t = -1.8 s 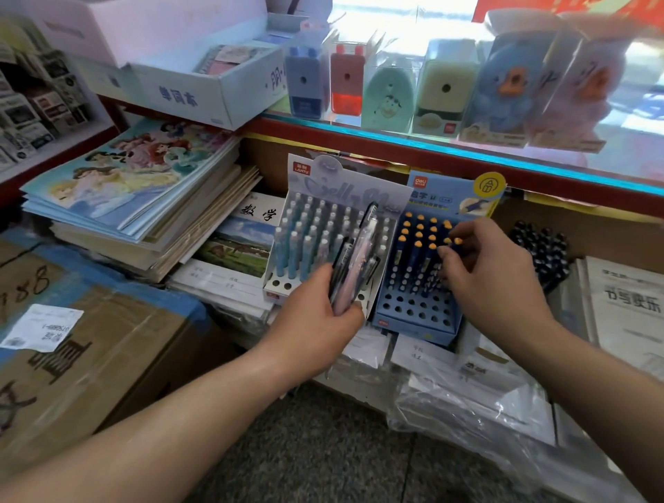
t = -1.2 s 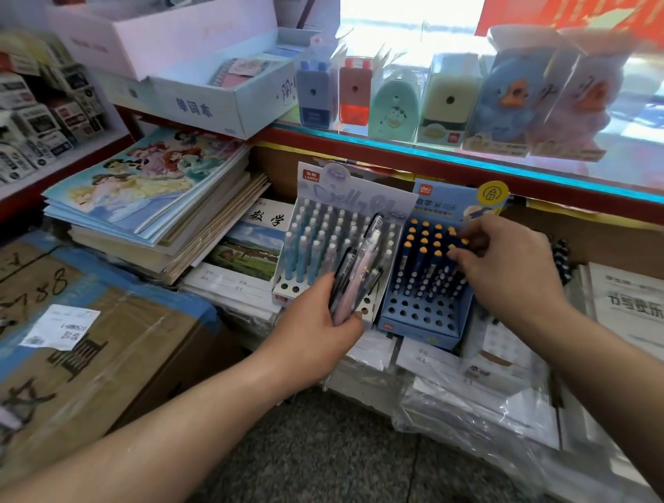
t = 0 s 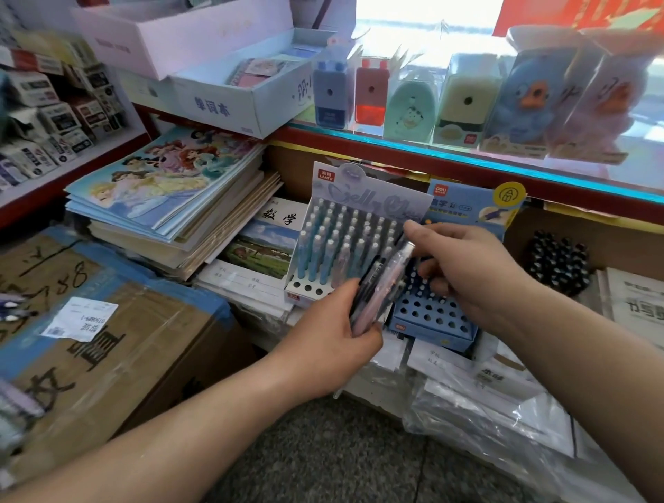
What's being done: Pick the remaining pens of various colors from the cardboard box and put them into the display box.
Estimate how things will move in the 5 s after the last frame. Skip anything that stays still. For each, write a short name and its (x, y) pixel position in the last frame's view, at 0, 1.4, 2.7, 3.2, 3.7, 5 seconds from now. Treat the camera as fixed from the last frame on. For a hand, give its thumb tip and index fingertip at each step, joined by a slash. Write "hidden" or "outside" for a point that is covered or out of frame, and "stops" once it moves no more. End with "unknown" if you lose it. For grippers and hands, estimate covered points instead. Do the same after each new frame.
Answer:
bunch of assorted pens: (378, 288) (455, 299) (482, 315) (467, 310) (464, 306) (297, 295)
black gel pen: (389, 264) (574, 299) hidden hidden hidden hidden
black gel pen: hidden (473, 308) (523, 319) (590, 307) (569, 310) hidden
left hand: (385, 323)/(392, 299) (466, 332)/(468, 324) (510, 352)/(502, 335) (492, 344)/(485, 331) (489, 339)/(474, 333) (312, 314)/(308, 298)
right hand: (406, 223)/(403, 235) (577, 276)/(575, 260) (570, 289)/(566, 289) (617, 270)/(624, 267) (581, 274)/(596, 270) (355, 240)/(359, 239)

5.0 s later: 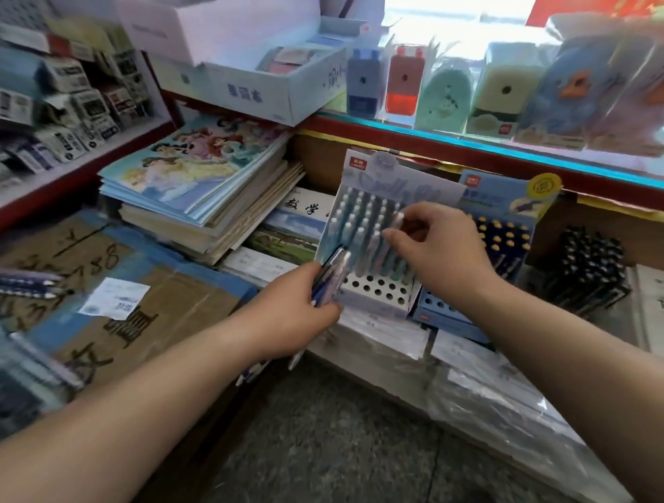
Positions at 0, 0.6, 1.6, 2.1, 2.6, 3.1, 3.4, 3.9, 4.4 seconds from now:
bunch of assorted pens: (329, 280) (335, 280) (338, 280) (343, 281) (352, 283) (349, 279) (350, 278) stops
pastel green pen: (386, 244) (387, 246) (386, 259) (389, 259) hidden hidden hidden hidden hidden
pastel pink pen: hidden hidden (345, 282) (349, 282) (358, 287) (419, 247) (400, 253) (391, 263) (390, 266)
left hand: (344, 300)/(340, 284) (350, 299)/(345, 280) (355, 299)/(348, 283) (358, 299)/(353, 284) (376, 303)/(370, 277) (382, 295)/(363, 282) (377, 296)/(361, 284) (369, 293)/(361, 284) (369, 295)/(363, 286)
right hand: (387, 228)/(390, 227) (382, 226)/(388, 220) (372, 239)/(385, 239) (375, 240)/(386, 242) (363, 269)/(367, 276) (433, 222)/(442, 223) (406, 233)/(420, 236) (387, 248)/(406, 256) (388, 240)/(404, 262)

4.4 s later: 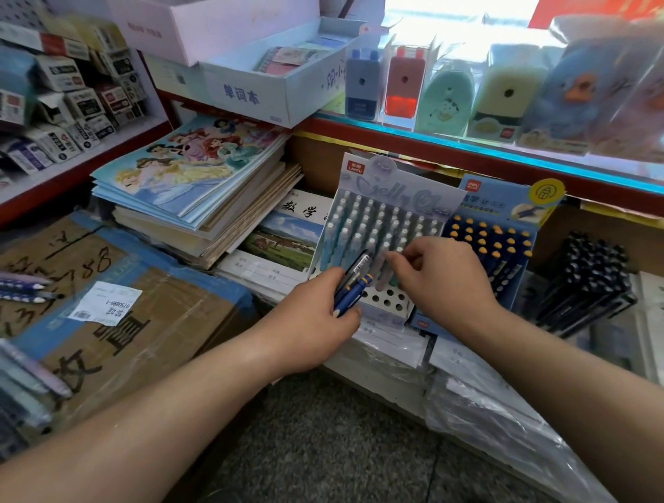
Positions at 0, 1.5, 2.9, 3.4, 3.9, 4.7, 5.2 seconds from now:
bunch of assorted pens: (352, 285) (479, 322) (434, 316) (435, 307) stops
black gel pen: (354, 271) (602, 314) hidden hidden hidden hidden hidden
blue pencil with orange cap: hidden (485, 326) (467, 296) (526, 273) (520, 272) (509, 274) (503, 279)
left hand: (367, 303)/(361, 294) (498, 336)/(494, 333) (466, 331)/(457, 321) (459, 318)/(449, 314) stops
right hand: (387, 246)/(402, 268) (621, 288)/(611, 271) (504, 269)/(496, 273) (546, 242)/(549, 235) (531, 243)/(530, 234) (517, 248)/(516, 236) (510, 256)/(509, 245)

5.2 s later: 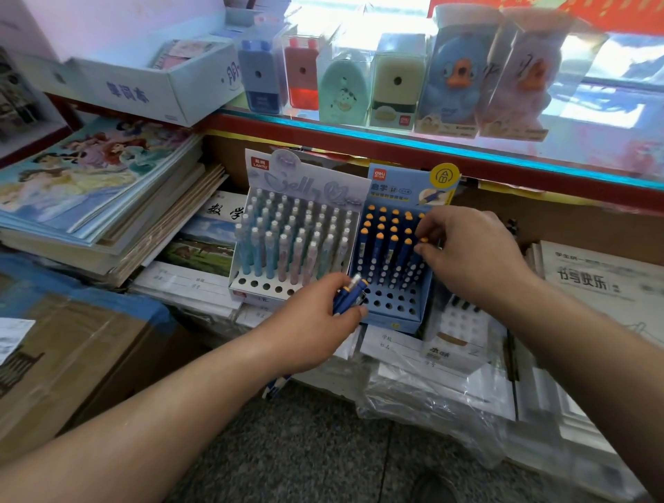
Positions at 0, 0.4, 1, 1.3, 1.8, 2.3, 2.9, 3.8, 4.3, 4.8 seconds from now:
bunch of assorted pens: (349, 296) (349, 294) (347, 294) (348, 293) (351, 294) (352, 294) (347, 293) (319, 295) (315, 295) (305, 295)
blue pencil with orange cap: hidden (352, 294) (385, 266) (441, 250) (429, 260) (426, 264) hidden hidden hidden hidden
blue pencil with orange cap: hidden hidden hidden (345, 298) (348, 299) (349, 299) (343, 298) (391, 248) (368, 258) (357, 263)
black gel pen: hidden hidden hidden hidden hidden hidden hidden (326, 299) (321, 298) (312, 298)
pastel pink pen: hidden hidden hidden hidden hidden hidden hidden (319, 290) (315, 290) (305, 290)
left hand: (369, 304)/(364, 300) (368, 301)/(361, 300) (378, 301)/(363, 299) (367, 298)/(363, 298) (368, 303)/(362, 304) (369, 303)/(361, 304) (355, 306)/(361, 298) (329, 306)/(333, 291) (318, 307)/(328, 292) (309, 309)/(320, 296)
right hand: (417, 239)/(416, 229) (413, 237)/(417, 223) (415, 233)/(413, 240) (448, 218)/(456, 215) (431, 231)/(438, 227) (426, 230)/(442, 232) (388, 251)/(397, 252) (411, 224)/(416, 214) (376, 236)/(377, 228) (353, 243)/(362, 237)

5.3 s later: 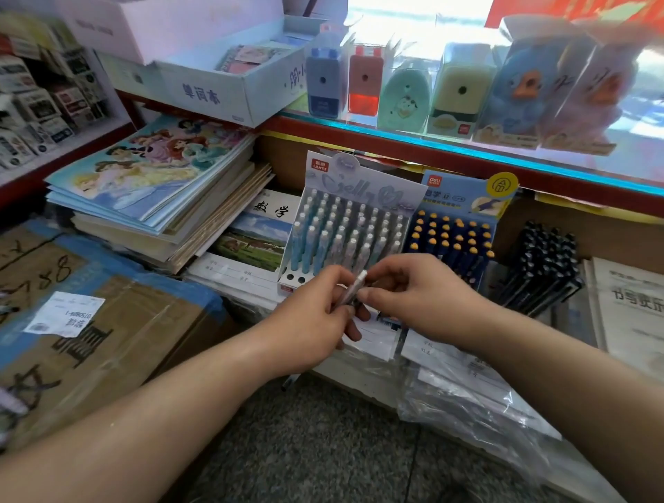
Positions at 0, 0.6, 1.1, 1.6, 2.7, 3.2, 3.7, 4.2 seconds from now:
black gel pen: (354, 301) (524, 278) (561, 294) (538, 306) hidden hidden hidden hidden
pastel pink pen: (353, 287) (408, 294) (455, 310) (452, 308) (396, 268) (373, 270) (368, 266) hidden
left hand: (353, 303)/(364, 289) (404, 305)/(415, 298) (452, 319)/(464, 318) (451, 319)/(461, 317) (317, 289)/(311, 270) (303, 285)/(293, 264) (284, 287)/(270, 265) outside
right hand: (356, 287)/(360, 287) (565, 229)/(573, 222) (576, 264)/(576, 260) (535, 284)/(539, 271) (419, 241)/(422, 239) (379, 251)/(383, 247) (363, 252)/(375, 239) (86, 472)/(105, 450)

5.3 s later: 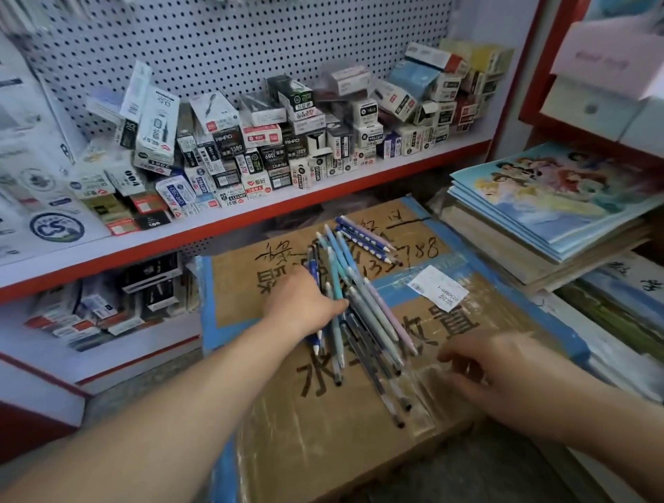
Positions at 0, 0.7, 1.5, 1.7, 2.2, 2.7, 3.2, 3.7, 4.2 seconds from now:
bunch of blue and black pens: (314, 306) (317, 320) (307, 300) (316, 300) (354, 306) (633, 424) outside outside outside
blue pencil with orange cap: hidden (328, 291) (313, 284) (321, 289) (355, 295) (605, 395) outside outside outside
left hand: (347, 301)/(316, 293) (334, 313)/(315, 300) (314, 304)/(309, 282) (323, 310)/(318, 279) (355, 324)/(361, 311) (610, 439)/(629, 416) outside outside outside
right hand: (435, 377)/(432, 367) (433, 382)/(430, 374) (428, 375)/(423, 365) (428, 373)/(421, 360) (441, 365)/(432, 354) (655, 372)/(654, 374) unknown

